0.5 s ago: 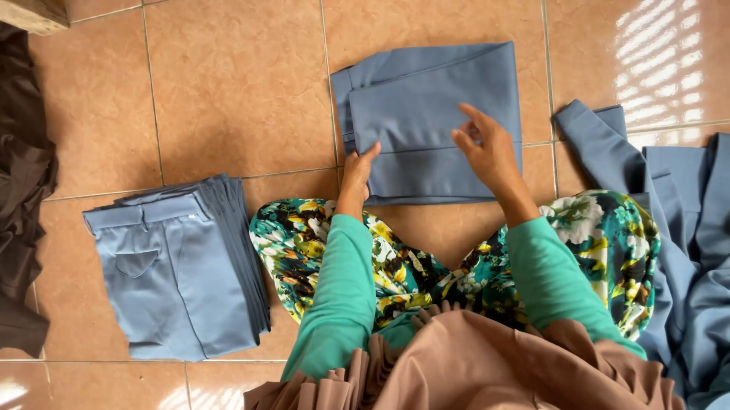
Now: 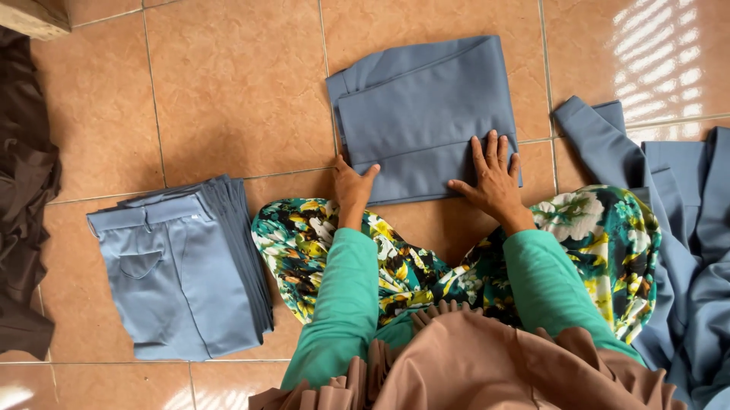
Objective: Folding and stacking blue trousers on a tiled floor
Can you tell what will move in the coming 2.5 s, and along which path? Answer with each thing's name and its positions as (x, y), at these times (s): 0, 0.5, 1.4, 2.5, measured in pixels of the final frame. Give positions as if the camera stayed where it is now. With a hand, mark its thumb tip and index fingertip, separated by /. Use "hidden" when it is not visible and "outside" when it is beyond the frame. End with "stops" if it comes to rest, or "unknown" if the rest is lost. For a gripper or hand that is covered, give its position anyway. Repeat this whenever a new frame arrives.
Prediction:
folded blue trousers: (424, 120) (412, 138) (423, 122) (117, 245)
left hand: (376, 168)/(339, 158) (367, 175)/(368, 171) (421, 184)/(422, 202) (145, 329)/(132, 332)
right hand: (449, 184)/(476, 140) (454, 206)/(449, 157) (452, 181)/(462, 173) (182, 142)/(180, 111)

